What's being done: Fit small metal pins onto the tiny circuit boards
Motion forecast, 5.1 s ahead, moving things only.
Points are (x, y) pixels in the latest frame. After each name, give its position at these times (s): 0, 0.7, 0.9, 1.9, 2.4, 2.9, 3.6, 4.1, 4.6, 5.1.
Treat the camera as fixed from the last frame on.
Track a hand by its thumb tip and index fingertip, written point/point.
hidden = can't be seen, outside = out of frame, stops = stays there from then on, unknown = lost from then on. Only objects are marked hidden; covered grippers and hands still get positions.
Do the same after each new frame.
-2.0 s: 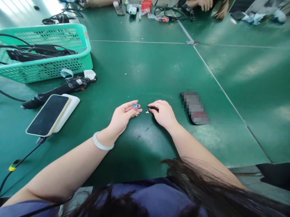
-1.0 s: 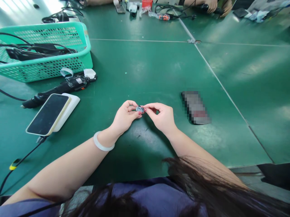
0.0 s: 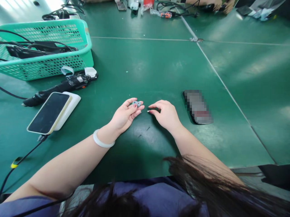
tiny blue-grey circuit board: (137, 104) (141, 108) (142, 109) (134, 103) (140, 109) (140, 109) (139, 108) (133, 103) (137, 105) (137, 106)
slotted rectangular metal clip: (139, 113) (139, 113) (139, 113) (139, 113) hidden hidden hidden (139, 114) (145, 111) (145, 109)
left hand: (137, 105)/(136, 100) (144, 110)/(140, 105) (145, 111)/(141, 106) (136, 103)/(134, 100) (145, 112)/(138, 107) (145, 113)/(138, 108) (144, 111)/(138, 106) (137, 103)/(130, 100) (138, 105)/(133, 102) (141, 107)/(140, 101)
right hand: (150, 110)/(148, 108) (153, 106)/(150, 109) (151, 104)/(147, 108) (150, 112)/(149, 111) (147, 109)/(146, 108) (145, 109)/(142, 109) (144, 109)/(142, 110) (140, 112)/(139, 108) (147, 108)/(145, 111) (149, 109)/(148, 111)

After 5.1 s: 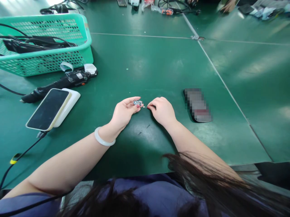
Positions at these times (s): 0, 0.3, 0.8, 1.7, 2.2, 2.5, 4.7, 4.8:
tiny blue-grey circuit board: (137, 103) (137, 104) (139, 105) (140, 105) (139, 104) (127, 107) hidden (83, 125)
slotted rectangular metal clip: (145, 107) (145, 107) (142, 105) (141, 105) (140, 104) (127, 107) hidden hidden
left hand: (142, 105)/(140, 98) (143, 106)/(140, 99) (145, 109)/(141, 101) (145, 110)/(140, 102) (144, 107)/(140, 100) (132, 111)/(127, 104) unknown
right hand: (149, 106)/(148, 109) (149, 106)/(148, 109) (146, 103)/(144, 107) (145, 104)/(143, 107) (150, 101)/(146, 103) (150, 101)/(147, 101) (146, 104)/(142, 105) (145, 104)/(141, 105)

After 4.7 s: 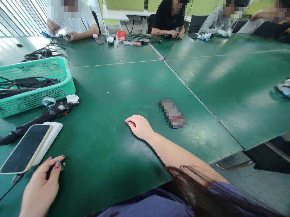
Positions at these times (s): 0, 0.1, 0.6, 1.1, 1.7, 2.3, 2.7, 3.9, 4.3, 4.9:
tiny blue-grey circuit board: hidden (67, 158) (119, 123) (115, 122) (112, 122) (114, 122) (112, 121) (114, 124) (117, 124) (122, 126)
right hand: (128, 122)/(125, 124) (127, 123)/(124, 124) (118, 137)/(118, 127) (122, 129)/(116, 128) (123, 128)/(117, 131) (121, 131)/(118, 134) (122, 131)/(117, 128) (116, 129)/(117, 128) (120, 127)/(120, 126) (123, 123)/(123, 124)

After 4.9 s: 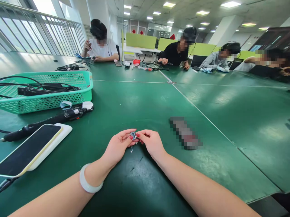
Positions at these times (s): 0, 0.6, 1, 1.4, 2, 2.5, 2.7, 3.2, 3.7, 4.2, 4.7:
tiny blue-grey circuit board: (133, 136) (135, 137) (134, 139) (128, 131) (130, 133) (130, 134) (130, 134) (131, 135) (130, 135) stops
left hand: (134, 135)/(136, 130) (137, 137)/(138, 131) (136, 137)/(138, 132) (128, 130)/(129, 126) (131, 133)/(132, 128) (132, 132)/(133, 129) (131, 134)/(134, 130) (132, 134)/(134, 130) (132, 135)/(134, 131) (132, 133)/(133, 130) (129, 134)/(131, 128)

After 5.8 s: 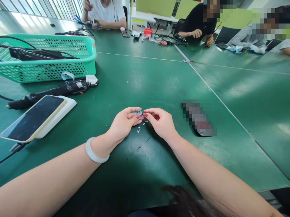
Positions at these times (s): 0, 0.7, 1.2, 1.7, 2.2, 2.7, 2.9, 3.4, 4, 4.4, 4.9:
tiny blue-grey circuit board: (140, 113) (141, 116) (142, 117) (136, 111) (143, 116) (143, 119) (140, 114) (137, 110) (141, 117) (133, 108) (136, 110)
small silver metal pin: (144, 124) (144, 124) (144, 124) (144, 124) (144, 124) (144, 124) (144, 124) (144, 121) (144, 117) hidden hidden
tiny black part: hidden hidden hidden (134, 124) (134, 124) (134, 124) (134, 124) (134, 124) (134, 124) (134, 124) (141, 114)
left hand: (141, 115)/(141, 110) (146, 120)/(143, 114) (147, 120)/(143, 116) (135, 109)/(138, 106) (144, 113)/(145, 113) (147, 116)/(148, 117) (139, 112)/(141, 111) (136, 109)/(135, 107) (147, 120)/(140, 117) (134, 108)/(130, 107) (139, 111)/(132, 109)
right hand: (146, 114)/(143, 113) (145, 117)/(143, 117) (144, 119)/(144, 119) (149, 119)/(147, 123) (151, 114)/(147, 119) (148, 116)/(144, 120) (152, 112)/(146, 115) (146, 122)/(145, 124) (146, 116)/(143, 117) (144, 118)/(141, 120) (142, 115)/(139, 117)

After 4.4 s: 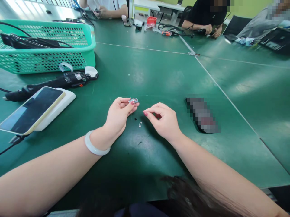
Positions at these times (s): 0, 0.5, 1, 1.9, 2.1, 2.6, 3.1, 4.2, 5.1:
tiny blue-grey circuit board: (134, 101) (138, 104) (140, 108) (137, 104) (138, 105) (138, 105) (140, 106) (145, 112) (144, 111)
slotted rectangular metal clip: (140, 124) (140, 124) (140, 124) (141, 120) (144, 117) (148, 118) (148, 119) (148, 112) (146, 111)
tiny black part: (135, 119) (142, 109) (143, 109) hidden hidden hidden hidden hidden hidden
left hand: (135, 101)/(131, 101) (141, 105)/(133, 103) (145, 111)/(137, 108) (139, 104)/(134, 103) (141, 106)/(134, 104) (142, 106)/(135, 104) (143, 107)/(136, 105) (147, 116)/(143, 112) (147, 114)/(142, 110)
right hand: (146, 113)/(143, 114) (143, 109)/(140, 111) (146, 109)/(143, 111) (143, 117)/(142, 120) (148, 114)/(142, 116) (156, 114)/(147, 118) (153, 117)/(145, 117) (151, 109)/(148, 114) (149, 110)/(147, 111)

